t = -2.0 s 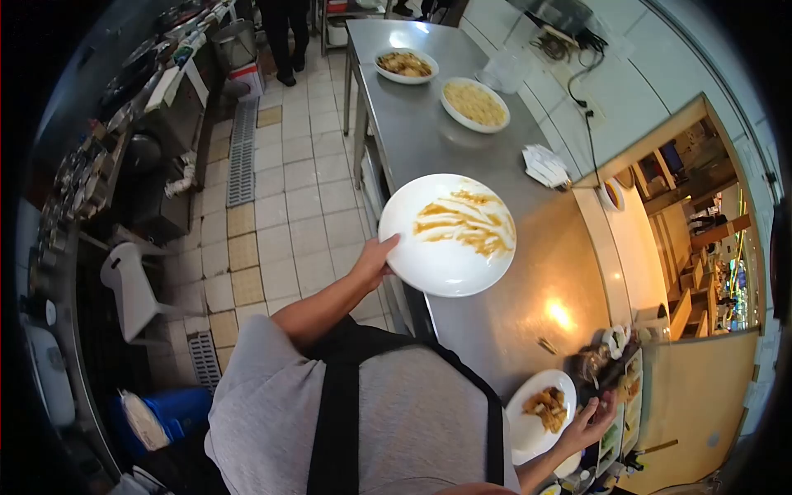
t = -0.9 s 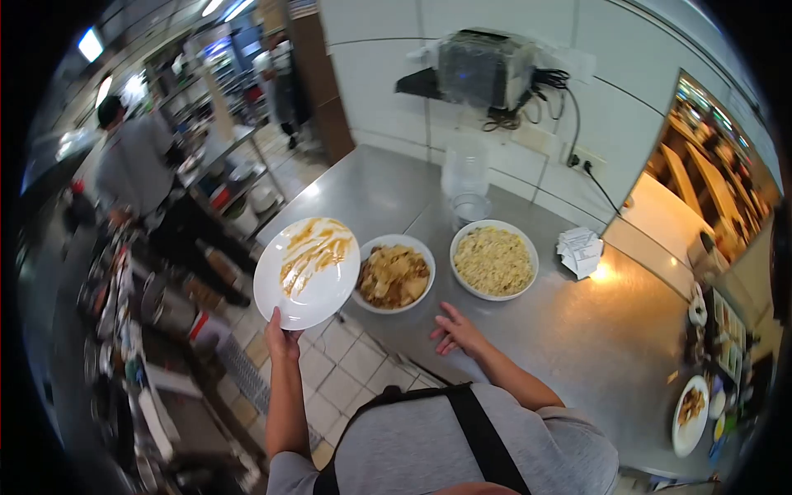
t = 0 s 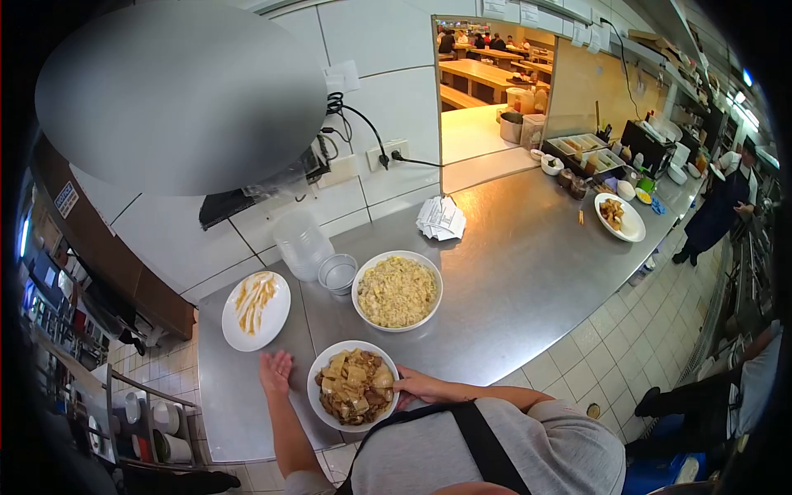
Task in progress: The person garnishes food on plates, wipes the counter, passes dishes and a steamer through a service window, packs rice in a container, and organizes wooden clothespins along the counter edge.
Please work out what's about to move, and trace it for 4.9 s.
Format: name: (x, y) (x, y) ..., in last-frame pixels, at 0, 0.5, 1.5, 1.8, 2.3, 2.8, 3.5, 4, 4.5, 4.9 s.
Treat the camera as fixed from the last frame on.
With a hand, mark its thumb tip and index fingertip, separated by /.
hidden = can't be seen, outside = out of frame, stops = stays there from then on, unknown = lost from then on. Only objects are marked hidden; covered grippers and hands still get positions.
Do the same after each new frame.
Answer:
white bowl of meat stir-fry: (354, 386) (479, 374) (544, 251) (557, 241) (557, 241) (557, 241) (558, 240) (565, 233) stops
metal garnish spoon: hidden hidden hidden hidden hidden hidden (599, 162) (600, 164) (604, 152) (585, 200)
left hand: (261, 353)/(271, 352) (435, 401)/(446, 394) (527, 242)/(519, 245) (590, 206)/(580, 200) (579, 212)/(572, 211) (588, 213)/(581, 206) (578, 256)/(565, 258) (583, 248)/(572, 248) stops
right hand: (389, 388)/(382, 372) (525, 379)/(511, 362) (652, 239)/(651, 238) (644, 214)/(639, 216) (634, 215)/(628, 211) (621, 166)/(617, 165) (600, 162)/(598, 164) (603, 164)/(600, 166) (608, 150)/(603, 150) (593, 195)/(587, 196)

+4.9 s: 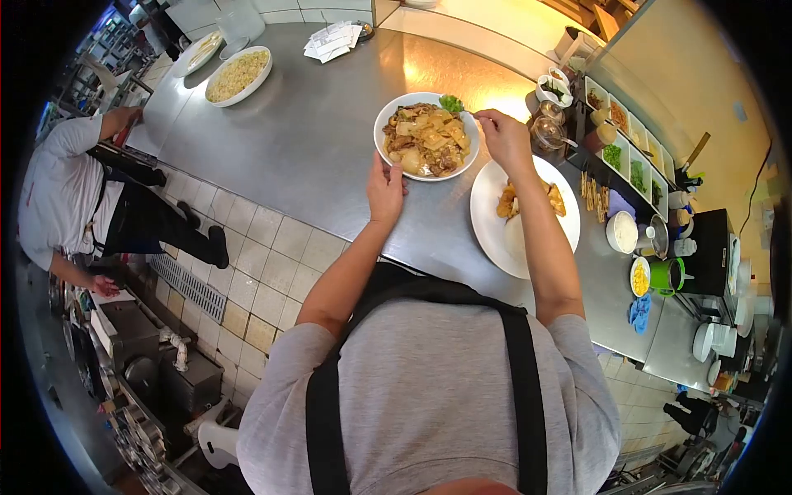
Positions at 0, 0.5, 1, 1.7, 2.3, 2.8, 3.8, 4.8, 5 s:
white bowl of meat stir-fry: (427, 136) (427, 136) (425, 137) (425, 137) (405, 168) (598, 275) (603, 305) stops
metal garnish spoon: (463, 110) (461, 110) (445, 110) (628, 142) hidden hidden hidden hidden hidden
metal tongs: hidden hidden hidden hidden hidden hidden (663, 256) (626, 297) (638, 291)
left hand: (399, 163)/(385, 147) (398, 165)/(384, 148) (399, 164)/(384, 149) (398, 159)/(397, 158) (369, 210)/(368, 198) (575, 275)/(578, 267) (592, 299)/(590, 291) stops
right hand: (487, 116)/(481, 113) (478, 114)/(475, 114) (467, 119)/(463, 117) (630, 169)/(631, 159) (640, 238)/(642, 231) (662, 297)/(664, 296) (678, 278)/(676, 269) (638, 304)/(637, 298) (652, 300)/(651, 293)

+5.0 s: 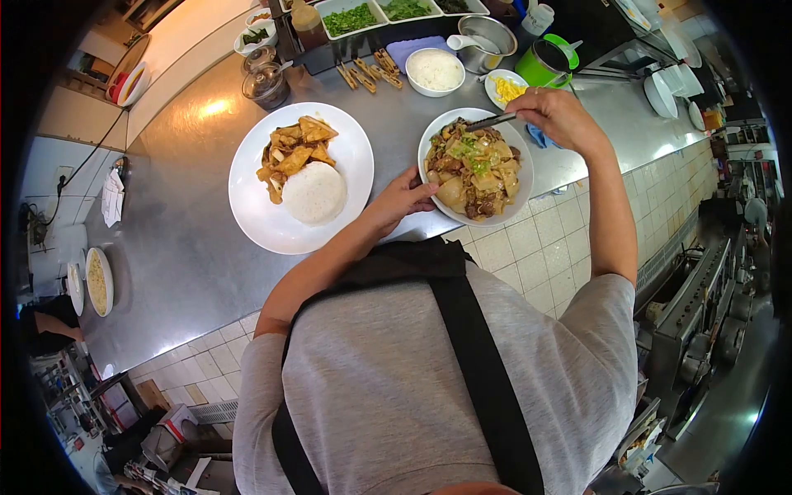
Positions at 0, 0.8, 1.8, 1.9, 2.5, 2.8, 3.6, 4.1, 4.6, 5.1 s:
white bowl of meat stir-fry: (475, 166) (474, 167) (475, 166) (474, 166) (475, 166) (474, 165) (349, 116) (185, 246) (186, 235) (186, 235)
metal tongs: (490, 121) (487, 125) (478, 132) (476, 129) (482, 110) (500, 32) hidden hidden hidden hidden
sauce squeeze bottle: (307, 25) (307, 25) (307, 25) (307, 25) (307, 25) (307, 25) (307, 25) (307, 25) (307, 21) (189, 173)
left hand: (438, 183)/(439, 172) (437, 183)/(437, 173) (437, 185)/(435, 172) (437, 185)/(436, 171) (437, 187)/(436, 172) (434, 190)/(437, 175) (316, 184)/(314, 160) (195, 295)/(193, 283) (201, 285)/(209, 276) (194, 303)/(189, 295)
right hand: (521, 115)/(512, 109) (505, 125)/(491, 119) (494, 132)/(482, 127) (494, 132)/(479, 127) (513, 98)/(504, 93) (529, 39)/(527, 38) (517, 92)/(523, 94) (401, 69)/(400, 47) (290, 41)/(314, 13) (199, 166)/(180, 162)

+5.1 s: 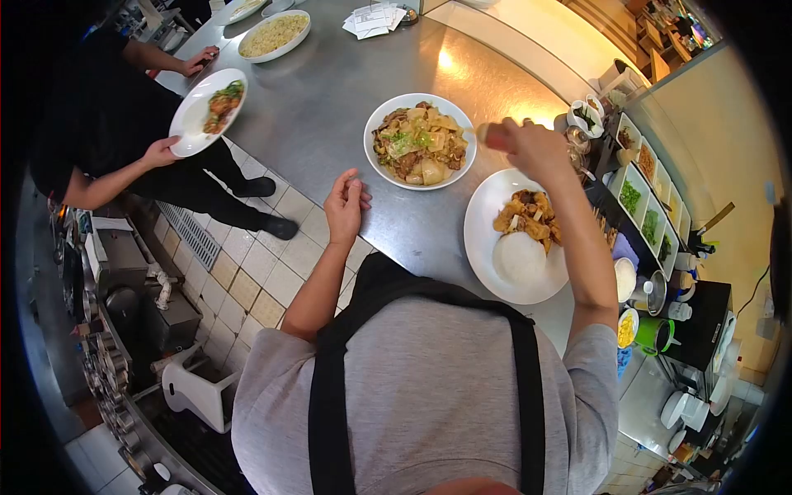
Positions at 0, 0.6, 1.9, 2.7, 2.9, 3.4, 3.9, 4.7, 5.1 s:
white bowl of meat stir-fry: (420, 141) (420, 141) (427, 145) (383, 154) (375, 159) (371, 159) stops
blue cleaning cloth: (624, 360) (624, 360) (615, 366) (456, 306) (454, 173) (432, 114) (414, 125) (412, 118) (412, 118)
sauce squeeze bottle: (497, 137) (497, 151) (620, 179) stops
left hand: (357, 182)/(357, 171) (358, 182)/(358, 172) (397, 178)/(385, 162) (331, 144)/(336, 130) (324, 139)/(333, 128) stops
right hand: (514, 152)/(510, 128) (491, 173)/(499, 143) (600, 356)/(613, 353) (472, 311)/(481, 296) (474, 176)/(484, 175) (412, 129)/(413, 127) (425, 141)/(426, 142) (420, 137)/(424, 135) (425, 133)/(428, 132)

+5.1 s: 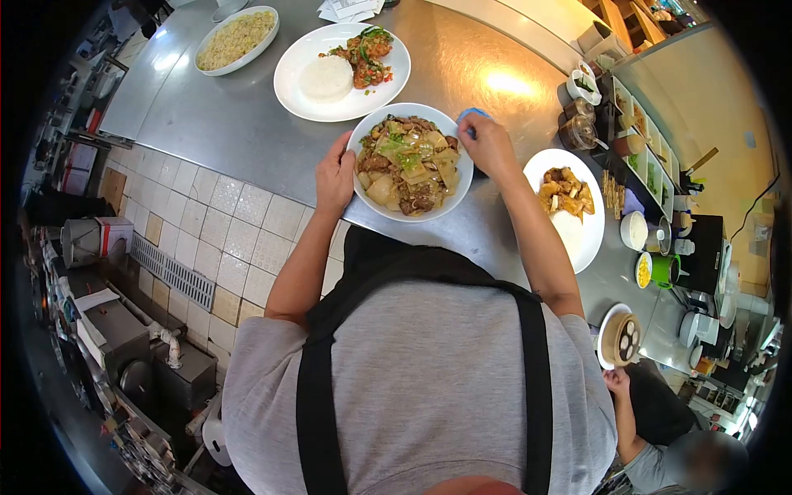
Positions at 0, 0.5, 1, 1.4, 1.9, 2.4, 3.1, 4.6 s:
white bowl of meat stir-fry: (410, 162) (419, 161) (471, 57) (473, 13) (476, 0) stops
white plate of tofu and rice: (563, 210) (563, 210) (563, 210) (563, 210) (560, 211) (528, 148) (531, 66) (536, 50)
white plate of chili chicken and rice: (342, 72) (342, 72) (342, 72) (342, 72) (342, 72) (343, 72) (347, 70) (555, 206)
blue cleaning cloth: (474, 120) (493, 197) (540, 256) (586, 272) (588, 267) (588, 267) (588, 267) (595, 291)
left hand: (349, 150)/(350, 135) (363, 169)/(366, 149) (453, 76)/(437, 65) (469, 30)/(451, 22) (320, 45)/(317, 31) (290, 105)/(284, 98) (298, 110)/(285, 94) (523, 229)/(516, 199)
right hand: (465, 128)/(466, 126) (476, 224)/(471, 206) (517, 285)/(518, 269) (554, 299)/(564, 287) (578, 275)/(576, 273) (554, 202)/(550, 195) (546, 104)/(542, 101) (572, 266)/(569, 258)

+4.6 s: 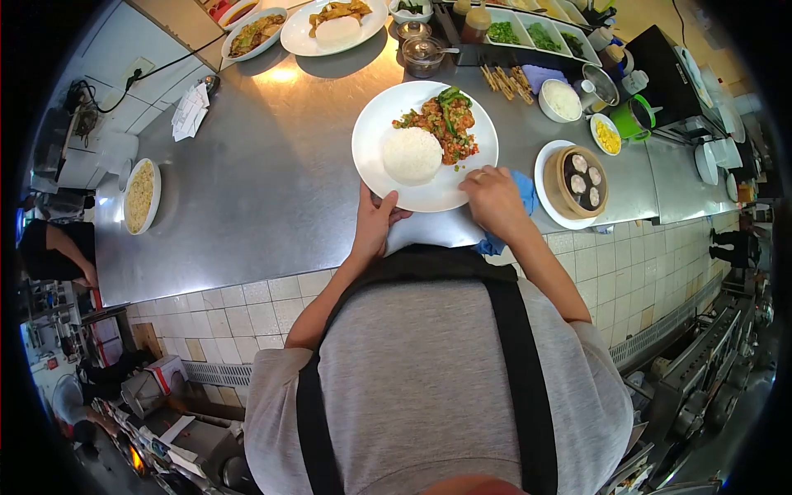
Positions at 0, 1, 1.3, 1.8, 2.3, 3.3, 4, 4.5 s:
metal tongs: hidden hidden hidden hidden (478, 106) (502, 86) (475, 70) (466, 93)
cooked green leafy vegetable: (448, 100) (448, 100) (448, 100) (448, 100) (448, 100) (474, 91) (445, 81) (433, 109)
left hand: (396, 194)/(377, 170) (409, 199)/(393, 184) (410, 197)/(398, 184) (408, 197)/(395, 185) (331, 178)/(323, 166) (335, 182)/(331, 168) (334, 184)/(328, 169) (333, 184)/(324, 170)
right hand: (477, 193)/(467, 187) (463, 87)/(469, 84) (598, 64)/(599, 64) (633, 102)/(631, 98) (505, 117)/(507, 109) (529, 105)/(526, 98) (502, 77)/(495, 70) (488, 86)/(480, 84)

